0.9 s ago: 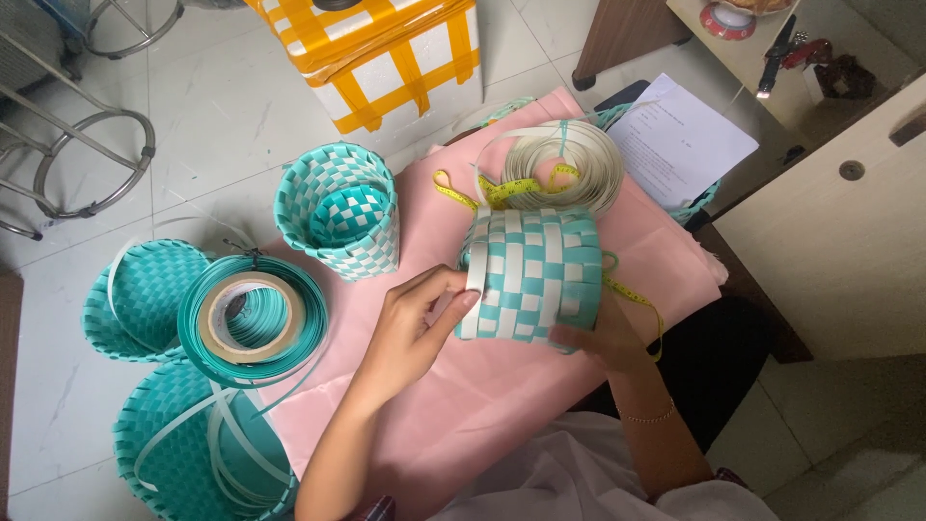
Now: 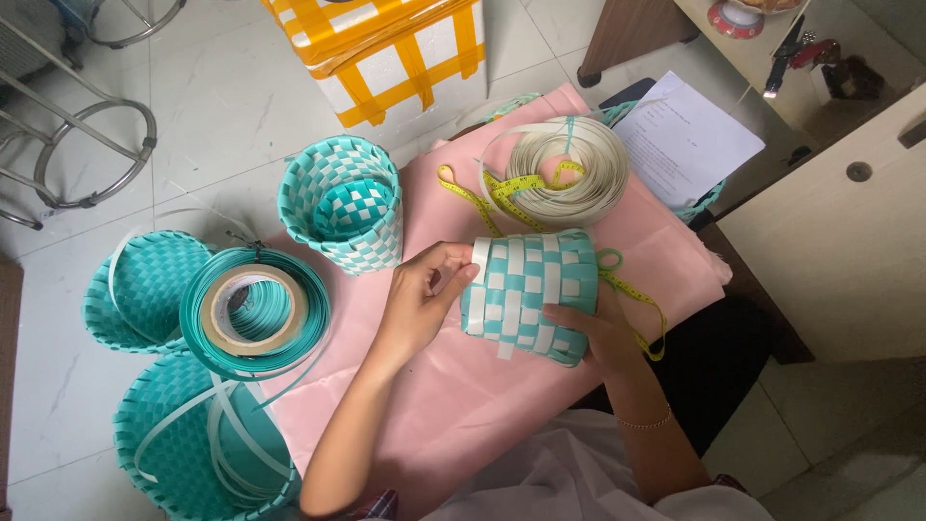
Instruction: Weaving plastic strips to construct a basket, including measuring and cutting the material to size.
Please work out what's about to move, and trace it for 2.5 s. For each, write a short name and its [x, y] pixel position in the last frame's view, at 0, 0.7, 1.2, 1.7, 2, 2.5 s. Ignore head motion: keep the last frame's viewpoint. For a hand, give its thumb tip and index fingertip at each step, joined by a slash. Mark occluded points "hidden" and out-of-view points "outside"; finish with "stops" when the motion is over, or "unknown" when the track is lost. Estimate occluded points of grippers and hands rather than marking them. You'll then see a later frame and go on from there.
left hand: [476, 271]/[480, 266] [480, 262]/[476, 258] [477, 264]/[472, 262] [476, 269]/[469, 264] [477, 270]/[470, 273] [470, 276]/[463, 281]

